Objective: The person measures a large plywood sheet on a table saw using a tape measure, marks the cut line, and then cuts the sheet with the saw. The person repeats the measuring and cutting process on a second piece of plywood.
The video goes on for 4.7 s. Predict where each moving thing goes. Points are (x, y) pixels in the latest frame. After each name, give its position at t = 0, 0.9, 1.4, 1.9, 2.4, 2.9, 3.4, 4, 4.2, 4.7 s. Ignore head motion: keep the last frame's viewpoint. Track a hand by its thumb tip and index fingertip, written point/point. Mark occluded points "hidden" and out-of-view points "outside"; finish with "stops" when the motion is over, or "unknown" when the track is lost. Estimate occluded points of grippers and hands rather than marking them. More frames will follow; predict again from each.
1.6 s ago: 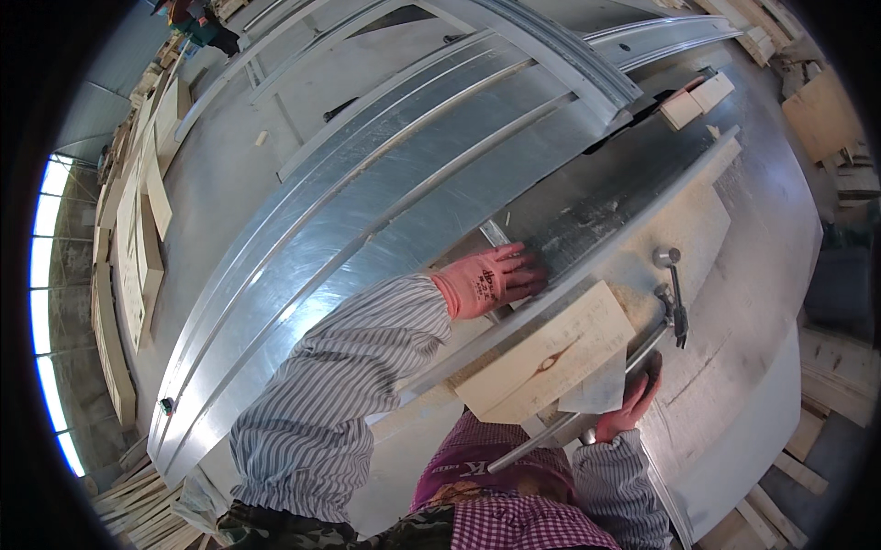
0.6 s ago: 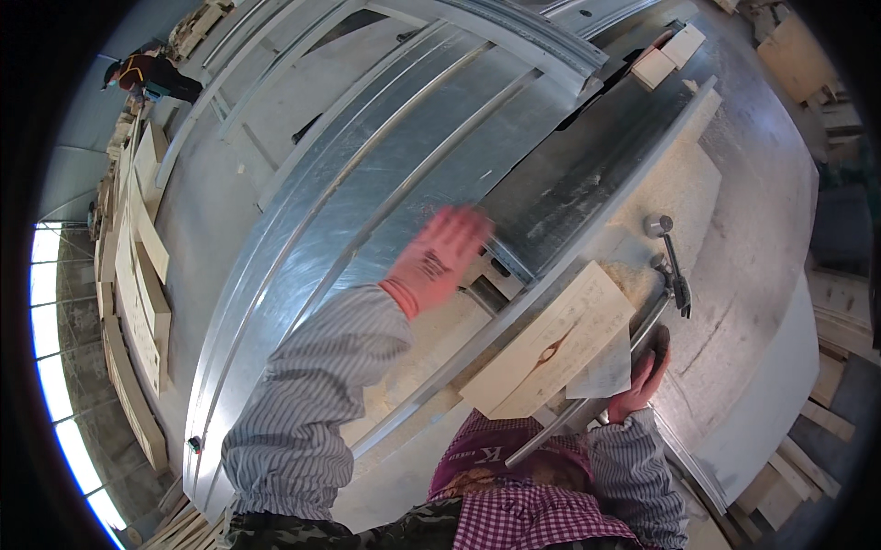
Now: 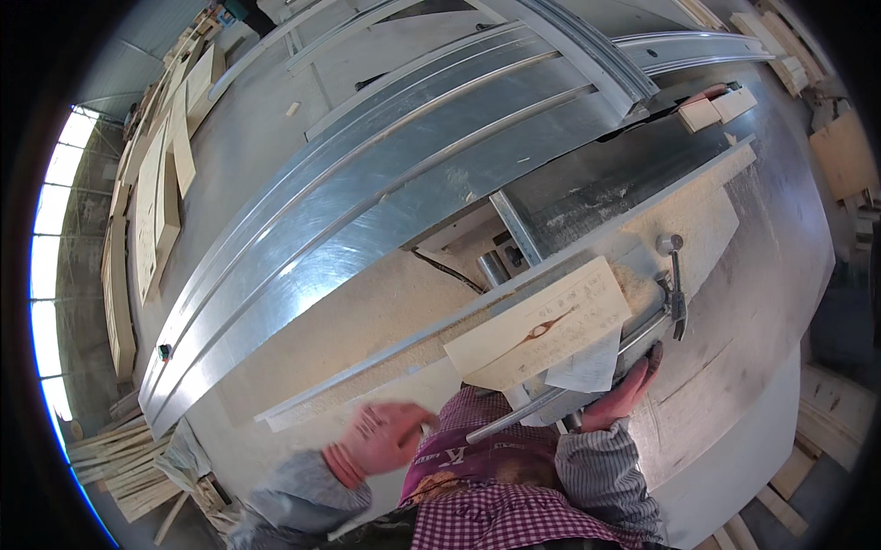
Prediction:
long metal rip fence: (551, 271) (553, 274) (555, 273) (555, 272) (549, 267) (546, 266) (546, 267) (545, 270) (525, 266) (525, 266)
right hand: (647, 365)/(655, 345) (649, 369)/(661, 350) (658, 370)/(658, 350) (654, 362)/(653, 342) (653, 362)/(651, 339) (654, 361)/(651, 338) (653, 360)/(651, 339) (655, 361)/(648, 336) (634, 376)/(657, 357) (559, 404)/(559, 389)

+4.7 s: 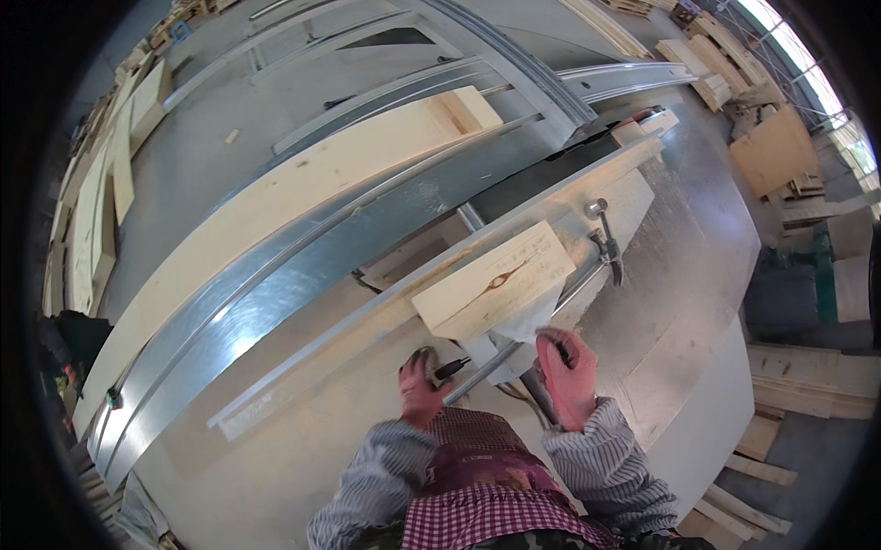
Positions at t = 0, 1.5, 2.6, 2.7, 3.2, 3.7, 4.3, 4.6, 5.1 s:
claw hammer with steel handle: (557, 308) (520, 426) (438, 444) (464, 430) (461, 443) (557, 371) (538, 315) stops
long metal rip fence: (475, 247) (409, 261) (409, 258) (410, 257) (432, 244) (470, 218) (455, 244) stops
left hand: (443, 383)/(423, 359) (214, 379)/(238, 380) (216, 378)/(239, 380) (215, 379)/(239, 379) (219, 380)/(240, 379) (223, 386)/(240, 379) (263, 442)/(287, 431) (295, 456)/(314, 453) (258, 453)/(266, 443)
right hand: (532, 347)/(527, 340) (540, 488)/(549, 474) (487, 467)/(492, 454) (491, 464)/(497, 452) (504, 479)/(509, 467) (548, 402)/(519, 393) (536, 330)/(529, 336) (650, 303)/(640, 311) (666, 275)/(659, 276)

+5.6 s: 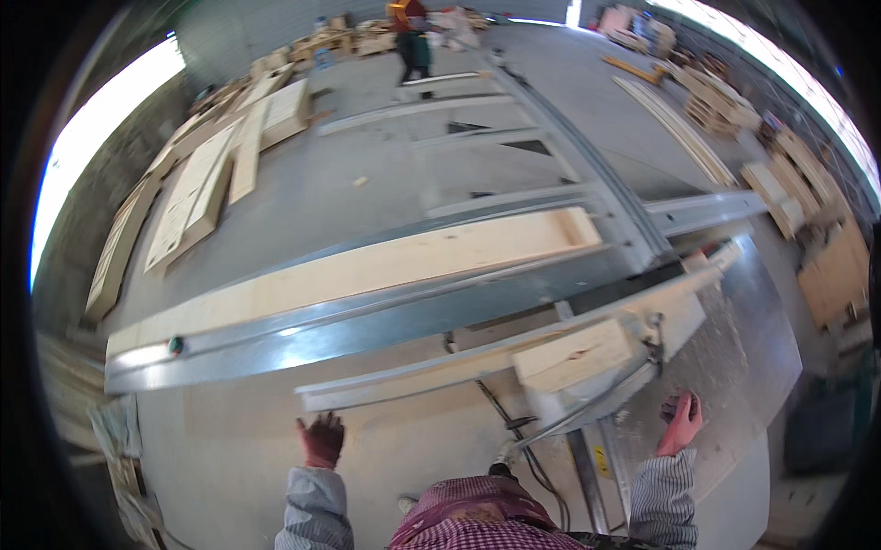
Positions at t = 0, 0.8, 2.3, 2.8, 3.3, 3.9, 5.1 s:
green tape measure with orange strap: (176, 345) (176, 345) (164, 363) (99, 350) (96, 325) (110, 280) (198, 214)
long plywood strip: (351, 272) (351, 272) (351, 272) (351, 272) (351, 272) (351, 272) (187, 288)
left hand: (297, 417)/(322, 407) (224, 531)/(233, 526) (142, 505)/(143, 505) (104, 425)/(106, 424) (91, 333)/(95, 334) (115, 275)/(114, 279) (209, 205)/(204, 211)
right hand: (685, 392)/(677, 390) (212, 380)/(216, 368) (167, 351)/(173, 347) (100, 346)/(104, 343) (97, 320)/(101, 322) (110, 280)/(113, 277) (183, 287)/(183, 293)

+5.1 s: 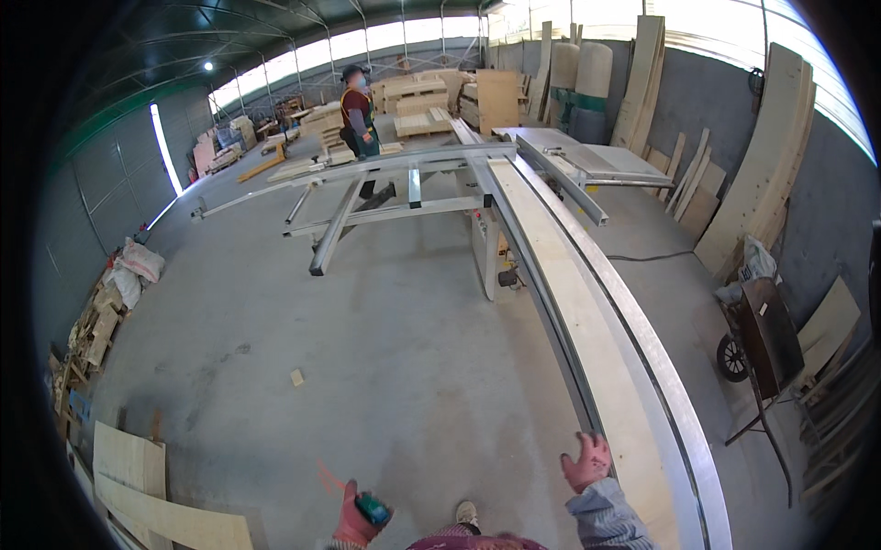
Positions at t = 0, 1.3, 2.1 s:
green tape measure with orange strap: (372, 510) (509, 221) (546, 212)
long plywood strip: (595, 351) (541, 275) (565, 245)
left hand: (352, 484)/(364, 496) (519, 215)/(514, 210) (551, 212)/(554, 206)
right hand: (564, 461)/(581, 437) (583, 388)/(613, 358) (635, 363)/(656, 338)

